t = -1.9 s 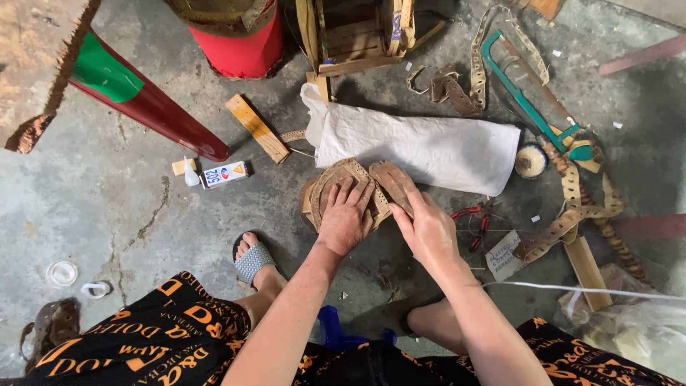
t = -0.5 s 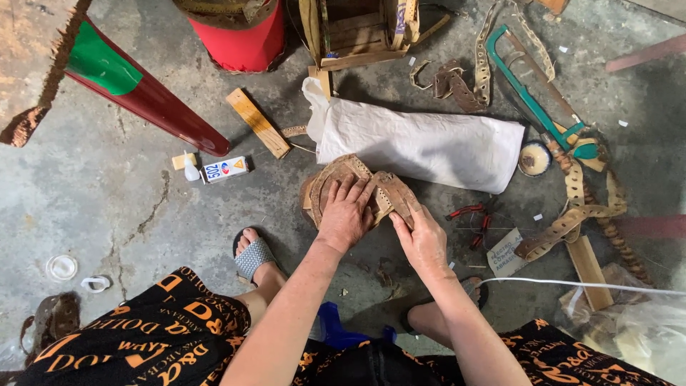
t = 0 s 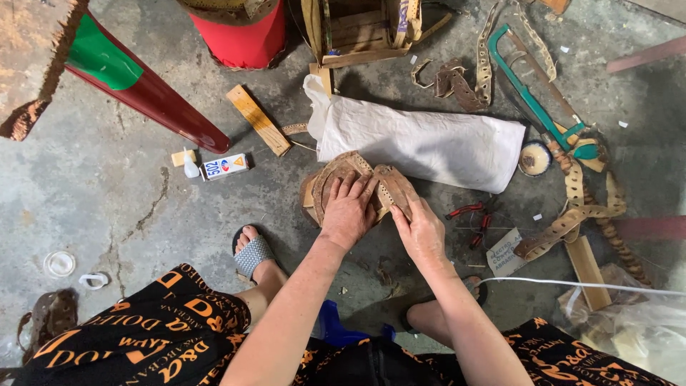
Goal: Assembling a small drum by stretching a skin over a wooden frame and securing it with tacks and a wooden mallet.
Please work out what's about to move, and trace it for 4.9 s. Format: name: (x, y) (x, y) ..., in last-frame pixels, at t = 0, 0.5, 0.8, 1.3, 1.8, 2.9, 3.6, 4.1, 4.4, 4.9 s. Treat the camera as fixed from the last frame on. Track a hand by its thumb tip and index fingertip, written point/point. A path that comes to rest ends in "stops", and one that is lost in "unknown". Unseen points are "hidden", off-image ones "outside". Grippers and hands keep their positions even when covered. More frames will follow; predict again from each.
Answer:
rusty claw hammer with wooden handle: (401, 196) (398, 195) (403, 191) (382, 187) (382, 182) (412, 192) (401, 184) (406, 183) (404, 185) (405, 189)
right hand: (391, 209)/(404, 193) (388, 207)/(404, 195) (390, 204)/(406, 189) (387, 200)/(390, 166) (386, 196)/(388, 161) (398, 204)/(410, 177) (391, 198)/(405, 173) (388, 199)/(403, 181) stops

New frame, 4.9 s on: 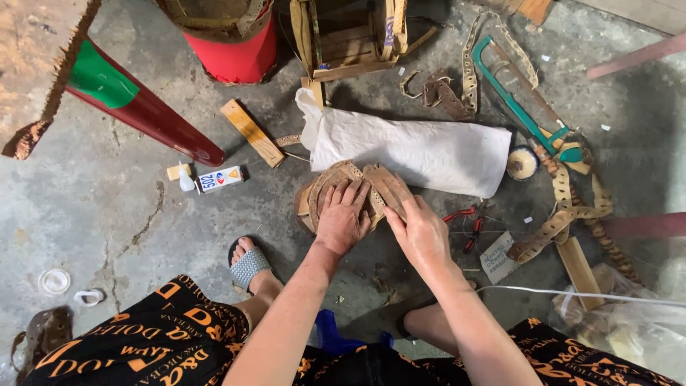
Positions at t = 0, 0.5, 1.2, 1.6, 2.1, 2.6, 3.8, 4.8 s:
rusty claw hammer with wooden handle: (393, 196) (412, 194) (420, 218) (406, 233) (407, 233) (419, 253) stops
left hand: (365, 216)/(368, 184) (365, 218)/(364, 190) (361, 205)/(358, 182) (379, 226)/(377, 197) (376, 224)/(377, 198) (371, 216)/(366, 194) (331, 179)/(334, 157) (341, 182)/(336, 165)
right hand: (383, 211)/(395, 190) (394, 206)/(409, 191) (407, 213)/(425, 195) (389, 228)/(407, 205) (391, 233)/(405, 209) (382, 195)/(386, 182) (366, 205)/(373, 189) (360, 208)/(372, 193)

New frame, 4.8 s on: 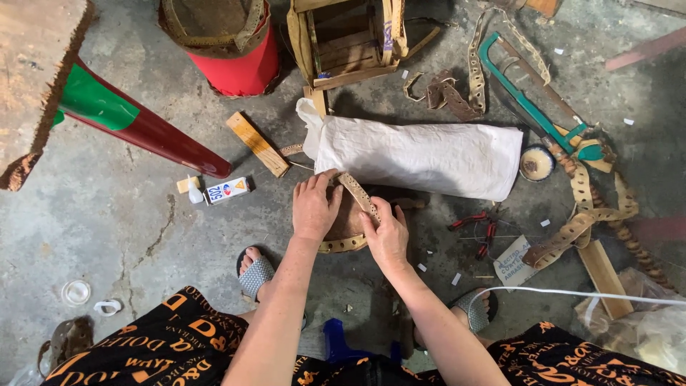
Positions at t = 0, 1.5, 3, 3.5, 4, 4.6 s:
left hand: (340, 191)/(335, 173) (354, 193)/(337, 170) (360, 204)/(354, 192) (359, 202)/(353, 194) (362, 202)/(359, 194) (361, 202)/(359, 198)
right hand: (360, 217)/(372, 201) (364, 215)/(372, 194) (363, 217)/(369, 192) (362, 216)/(366, 193) (369, 204)/(365, 192) (369, 206)/(363, 192)

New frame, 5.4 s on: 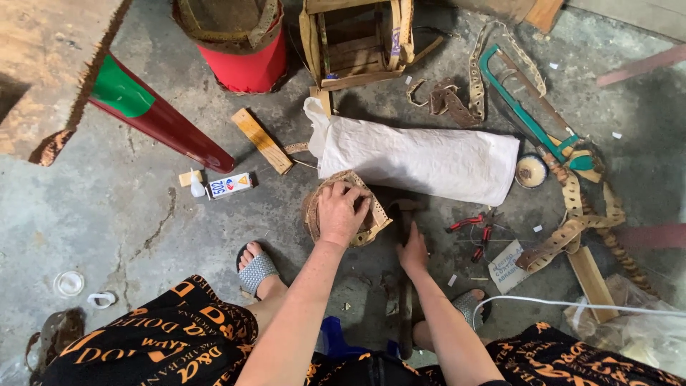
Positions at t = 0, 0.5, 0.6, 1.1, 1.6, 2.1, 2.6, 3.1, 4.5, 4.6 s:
rusty claw hammer with wooden handle: (405, 247) (425, 212) (421, 204) (397, 211) (397, 212) (396, 213) (402, 211) stops
right hand: (398, 244)/(414, 222) (414, 208)/(424, 200) (403, 212)/(421, 196) (387, 230)/(402, 197) (388, 233)/(402, 200) (388, 234)/(402, 201) (391, 228)/(407, 194) stops

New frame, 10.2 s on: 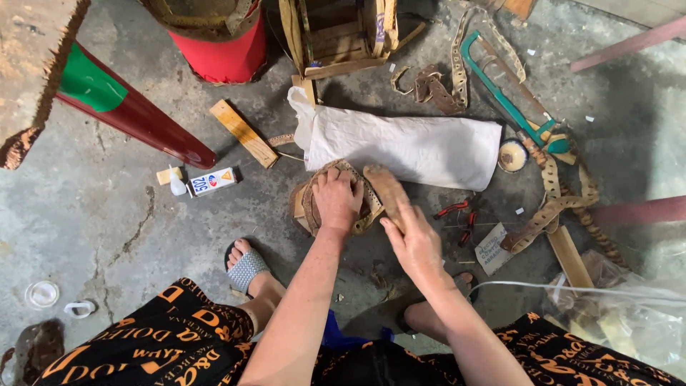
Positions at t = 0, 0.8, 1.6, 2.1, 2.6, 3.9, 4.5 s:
rusty claw hammer with wooden handle: (391, 198) (391, 200) (385, 202) (391, 206) (397, 199) (427, 277) (427, 277)
left hand: (360, 185)/(350, 187) (361, 190)/(350, 188) (365, 198)/(352, 187) (364, 196)/(352, 188) (363, 196)/(351, 190) (329, 187)/(318, 169) (314, 182)/(310, 165)
right hand: (380, 222)/(393, 193) (382, 222)/(394, 192) (379, 224)/(392, 197) (383, 223)/(398, 193) (386, 216)/(405, 187) (396, 198)/(402, 189) (359, 197)/(367, 186)

